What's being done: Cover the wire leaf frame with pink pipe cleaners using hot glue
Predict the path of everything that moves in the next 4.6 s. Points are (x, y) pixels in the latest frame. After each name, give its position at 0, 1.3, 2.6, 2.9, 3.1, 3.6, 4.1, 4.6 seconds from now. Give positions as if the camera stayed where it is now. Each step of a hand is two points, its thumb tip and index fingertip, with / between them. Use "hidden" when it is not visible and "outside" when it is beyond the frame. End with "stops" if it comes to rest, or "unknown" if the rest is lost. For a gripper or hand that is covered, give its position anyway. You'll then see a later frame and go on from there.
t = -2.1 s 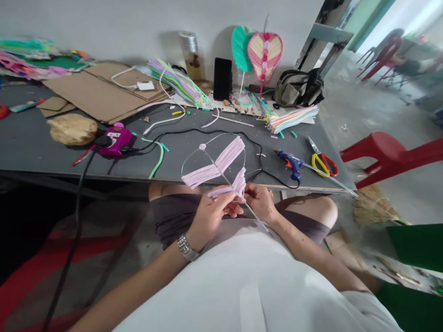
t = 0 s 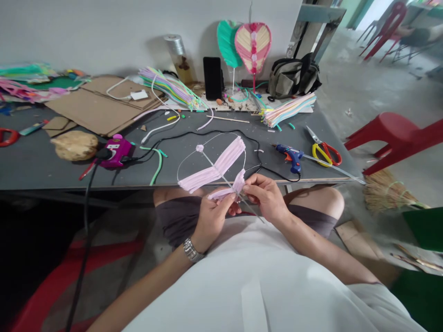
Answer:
wire leaf frame with pink pipe cleaners: (217, 172) (220, 171) (218, 170) (206, 168) (200, 168) (205, 167) (196, 174) (210, 164)
right hand: (242, 186)/(248, 190) (241, 193)/(248, 197) (242, 186)/(245, 190) (234, 196)/(237, 199) (240, 193)/(236, 196) (245, 193)/(241, 199) (239, 194)/(236, 200) (250, 194)/(245, 200)

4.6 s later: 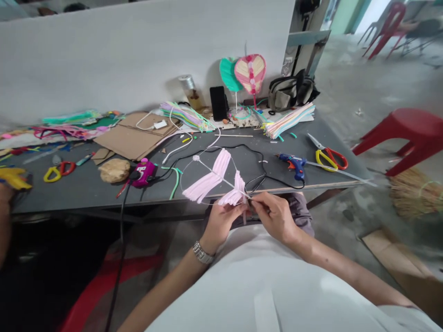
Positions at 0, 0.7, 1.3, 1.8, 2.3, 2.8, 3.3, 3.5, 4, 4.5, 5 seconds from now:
wire leaf frame with pink pipe cleaners: (217, 178) (217, 183) (227, 179) (241, 190) (264, 196) (266, 206) stops
left hand: (249, 204)/(248, 205) (248, 202)/(249, 194) (248, 205)/(250, 198) (242, 177)/(238, 174) (269, 185)/(266, 190) (271, 191)/(268, 193) (270, 191)/(264, 195) (266, 187)/(263, 192) (261, 186)/(260, 192) (260, 186)/(258, 193) (262, 189)/(263, 192)
right hand: (255, 203)/(251, 209) (264, 203)/(259, 213) (260, 205)/(263, 206) (282, 196)/(287, 201) (302, 151)/(294, 154) (279, 179)/(277, 182) (272, 180)/(272, 184) stops

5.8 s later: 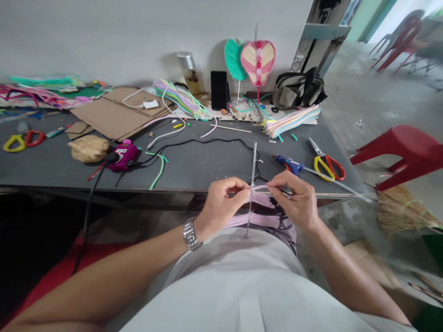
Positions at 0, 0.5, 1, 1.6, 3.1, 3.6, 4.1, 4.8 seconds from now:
wire leaf frame with pink pipe cleaners: (250, 214) (249, 215) (247, 214) (244, 214) (242, 213) (242, 212) (242, 209) (245, 162)
left hand: (250, 192)/(250, 197) (252, 195)/(249, 197) (251, 194)/(246, 197) (247, 192)/(242, 197) (244, 193)/(242, 196) (243, 191)/(240, 194) (238, 185)/(235, 193) (226, 194)/(230, 203)
right hand: (271, 186)/(268, 188) (269, 189)/(267, 191) (266, 192)/(263, 193) (266, 191)/(262, 190) (248, 191)/(252, 196) (247, 190)/(248, 192) (249, 187)/(253, 189) (265, 209)/(252, 216)

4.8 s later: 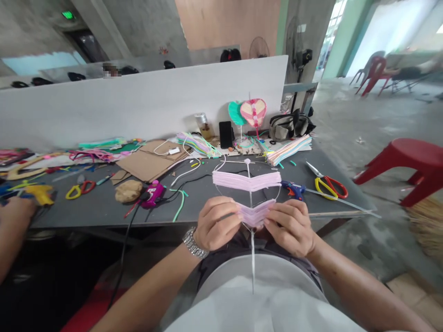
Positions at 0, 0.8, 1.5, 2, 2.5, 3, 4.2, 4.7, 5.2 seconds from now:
wire leaf frame with pink pipe cleaners: (250, 189) (251, 208) (246, 206) (246, 205) (245, 205) (245, 206) stops
left hand: (238, 217)/(242, 222) (241, 221)/(242, 227) (245, 219)/(243, 227) (243, 217)/(243, 225) (241, 216)/(241, 223) (244, 218)/(243, 226) (250, 221)/(245, 228) stops
right hand: (270, 227)/(260, 233) (262, 226)/(254, 229) (252, 225)/(249, 231) (249, 223)/(246, 227) (248, 223)/(242, 228) (248, 223)/(244, 227) (254, 227)/(251, 234) (256, 221)/(255, 227) (257, 221)/(256, 226)

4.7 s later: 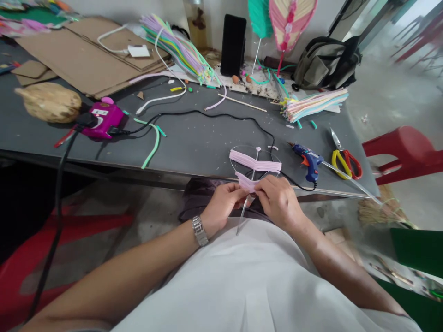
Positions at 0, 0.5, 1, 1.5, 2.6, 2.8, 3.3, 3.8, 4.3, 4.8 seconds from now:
wire leaf frame with pink pipe cleaners: (255, 170) (254, 169) (253, 161) (255, 159) (252, 140) (215, 203) (211, 163) (218, 164) (218, 154) (219, 152)
blue hot glue gun: (309, 160) (309, 160) (309, 160) (309, 160) (309, 160) (309, 160) (309, 160) (311, 159) (349, 133) (286, 163)
left hand: (254, 189)/(245, 196) (254, 192)/(246, 196) (253, 187)/(247, 195) (254, 189)/(250, 196) (228, 163)/(231, 168) (201, 131)/(223, 155) (221, 147)/(222, 146) (233, 153)/(232, 147) (235, 140)/(230, 138) (229, 129)/(228, 133)
right hand: (259, 188)/(256, 194) (259, 188)/(257, 193) (268, 185)/(269, 188) (270, 186)/(271, 192) (278, 177)/(270, 175) (263, 192)/(247, 188) (290, 162)/(287, 155) (305, 164)/(311, 170) (337, 138)/(326, 142) (267, 163)/(269, 159)

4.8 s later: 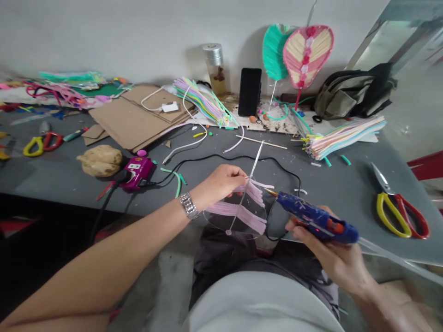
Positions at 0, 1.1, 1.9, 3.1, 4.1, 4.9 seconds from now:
wire leaf frame with pink pipe cleaners: (238, 207) (250, 214) (251, 215) (255, 216) (258, 217) (265, 222)
blue hot glue gun: (320, 222) (284, 215) (283, 215) (283, 217) (292, 216) (319, 186)
left hand: (249, 181)/(248, 185) (256, 188)/(256, 194) (257, 190)/(254, 195) (260, 189)/(256, 194) (266, 193)/(258, 194) (271, 199)/(264, 200)
right hand: (296, 228)/(297, 221) (281, 218)/(286, 220) (286, 220)/(288, 223) (290, 220)/(291, 224) (292, 223)/(297, 227) (300, 195)/(300, 196)

